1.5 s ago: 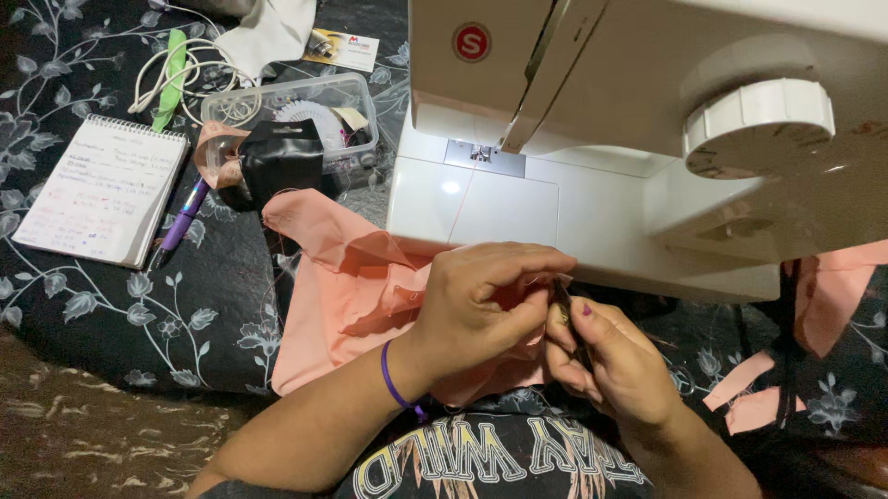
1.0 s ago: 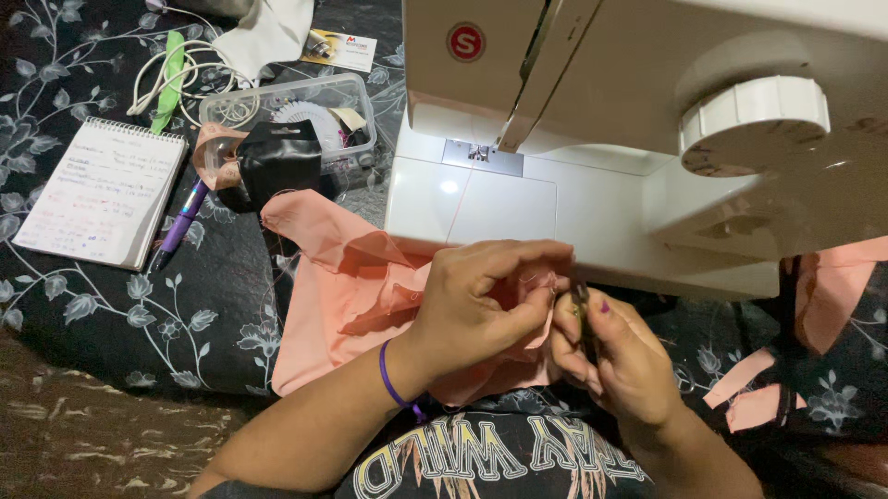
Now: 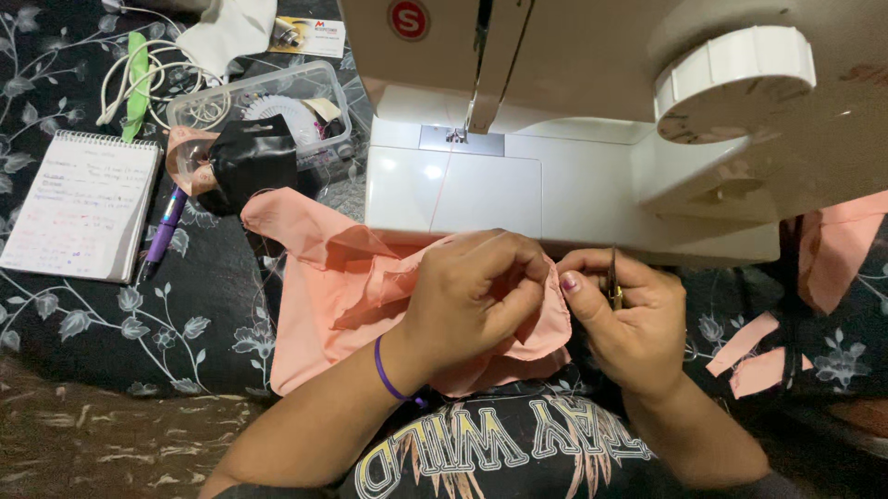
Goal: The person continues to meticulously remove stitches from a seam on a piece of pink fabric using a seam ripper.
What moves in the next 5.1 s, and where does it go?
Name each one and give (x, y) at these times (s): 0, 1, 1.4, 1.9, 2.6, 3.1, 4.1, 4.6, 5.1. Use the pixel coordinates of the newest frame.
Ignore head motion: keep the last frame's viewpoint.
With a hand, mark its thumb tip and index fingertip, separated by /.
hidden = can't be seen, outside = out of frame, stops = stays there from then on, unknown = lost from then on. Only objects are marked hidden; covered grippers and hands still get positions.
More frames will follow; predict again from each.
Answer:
pink fabric piece: (382, 288) (385, 290) (386, 289) (385, 300) (373, 296) (379, 299) (369, 303) stops
yellow-handled thread snips: (613, 287) (611, 284) (602, 287) (639, 308) (611, 293) (628, 285) (664, 274) (666, 299) (595, 294)
left hand: (542, 270)/(541, 277) (538, 275)/(543, 276) (541, 276)/(545, 279) (527, 268)/(542, 276) (547, 282)/(535, 263) (548, 290)/(543, 270) (545, 282)/(535, 257) (533, 272)/(521, 246) (528, 274)/(530, 264)
right hand: (567, 273)/(561, 270) (562, 271)/(556, 270) (571, 273)/(562, 279) (590, 290)/(580, 296) (560, 281)/(561, 263) (583, 264)/(576, 266) (611, 270)/(601, 275) (608, 313)/(594, 314) (544, 289)/(557, 292)

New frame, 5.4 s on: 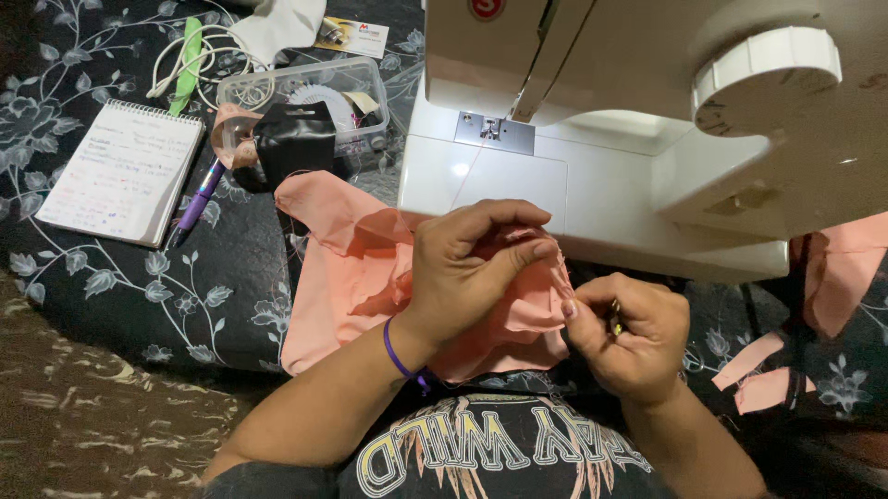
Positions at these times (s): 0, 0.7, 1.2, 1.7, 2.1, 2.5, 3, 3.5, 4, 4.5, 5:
yellow-handled thread snips: (615, 322) (611, 281) (583, 274) (585, 273) (585, 268) (584, 267) stops
left hand: (552, 244)/(544, 222) (527, 215)/(519, 218) (544, 233)/(546, 206) (544, 247)/(550, 212) (547, 250)/(551, 216) (544, 256)/(551, 221) (540, 254)/(549, 220) (544, 256)/(544, 218) stops
right hand: (565, 295)/(568, 310) (562, 274)/(578, 265) (571, 281)/(585, 258) (570, 282)/(589, 257) (574, 278)/(595, 258) (575, 277)/(595, 260) (571, 276)/(595, 261) (584, 273)/(585, 262) (578, 279)/(586, 263) (577, 276)/(589, 261) (573, 274)/(592, 261)

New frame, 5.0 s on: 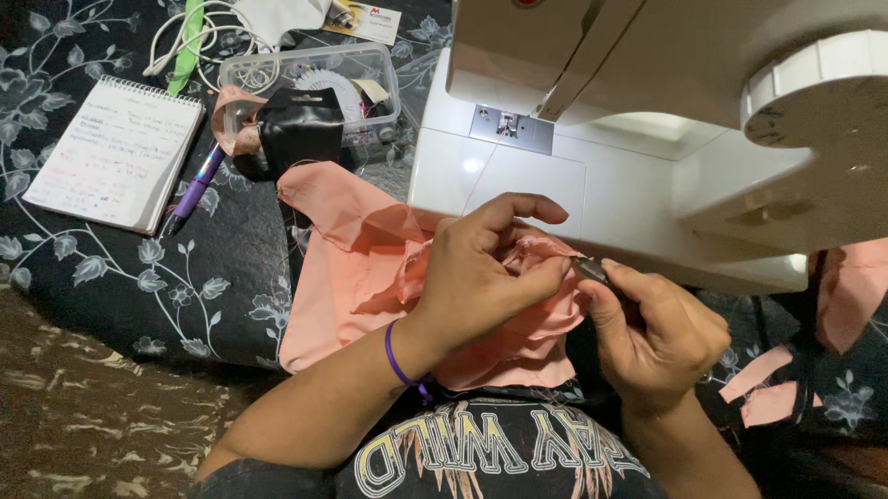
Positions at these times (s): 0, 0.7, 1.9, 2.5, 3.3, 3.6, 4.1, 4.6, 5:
pink fabric piece: (397, 269) (398, 269) (413, 269) (413, 278) (430, 278) (415, 287) (415, 285) (411, 280) (412, 274)
yellow-handled thread snips: (595, 273) (592, 269) (588, 310) (618, 280) (577, 361) (562, 378) (583, 371) (600, 370) (575, 357)
left hand: (559, 260)/(560, 221) (565, 264)/(557, 220) (572, 288)/(563, 232) (564, 255)/(532, 244) (551, 324)/(579, 298) (543, 331)/(560, 301) (555, 338)/(559, 304) (552, 338)/(557, 309) (547, 320)/(549, 293)
right hand: (589, 282)/(609, 269) (594, 281)/(608, 269) (578, 297)/(577, 273) (592, 280)/(587, 273) (579, 367)/(576, 330) (576, 358)/(570, 341) (569, 360)/(563, 327) (566, 377)/(566, 350) (593, 349)/(562, 391)

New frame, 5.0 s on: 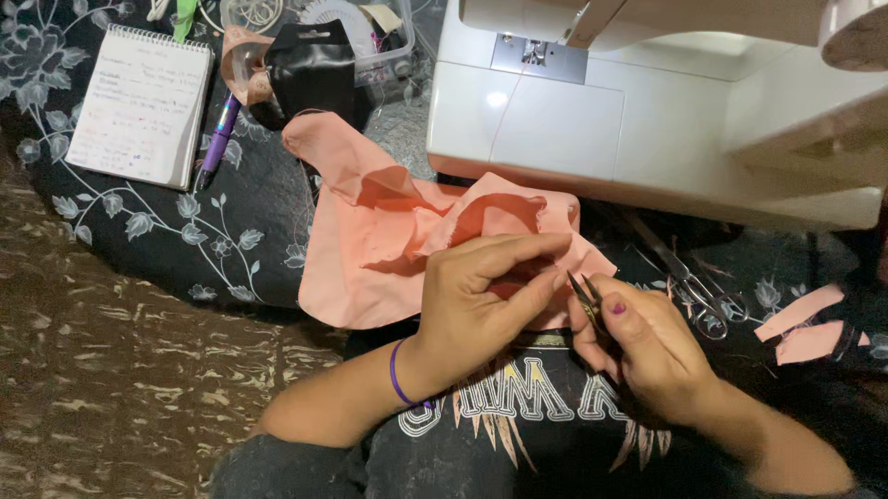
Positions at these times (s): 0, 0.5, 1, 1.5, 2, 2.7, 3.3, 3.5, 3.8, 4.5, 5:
yellow-handled thread snips: (590, 305) (587, 296) (588, 296) (589, 295) (587, 287) stops
right hand: (607, 299)/(577, 336) (604, 298)/(586, 340) (606, 298)/(589, 340) (606, 300)/(590, 339) (600, 294)/(599, 337) (600, 297)/(600, 339) (603, 299)/(596, 338) (601, 297)/(596, 338) (600, 297)/(592, 337) (601, 293)/(603, 335) (601, 294)/(595, 337)

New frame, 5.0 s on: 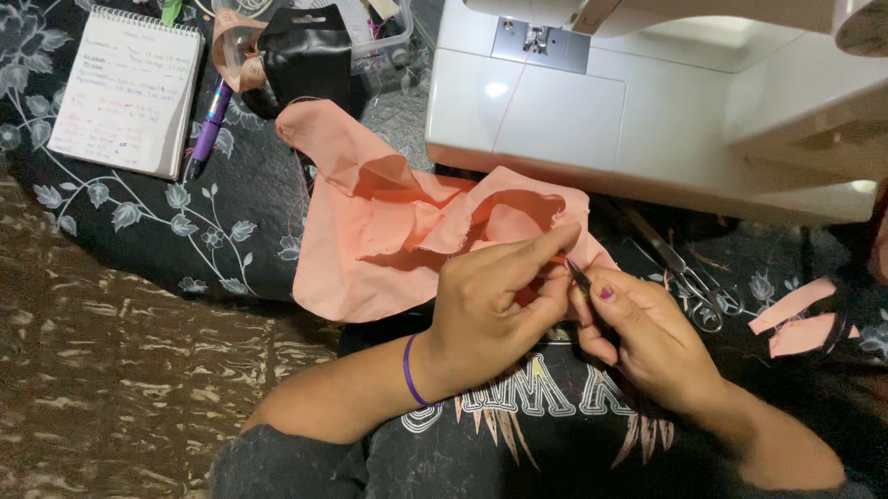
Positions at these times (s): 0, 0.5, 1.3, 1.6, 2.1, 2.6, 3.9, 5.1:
left hand: (560, 268)/(574, 230) (559, 266)/(576, 230) (561, 270)/(576, 234) (559, 271)/(576, 233) (560, 278)/(576, 232) (555, 272)/(572, 231) (560, 279)/(577, 234) (573, 285)/(587, 240)

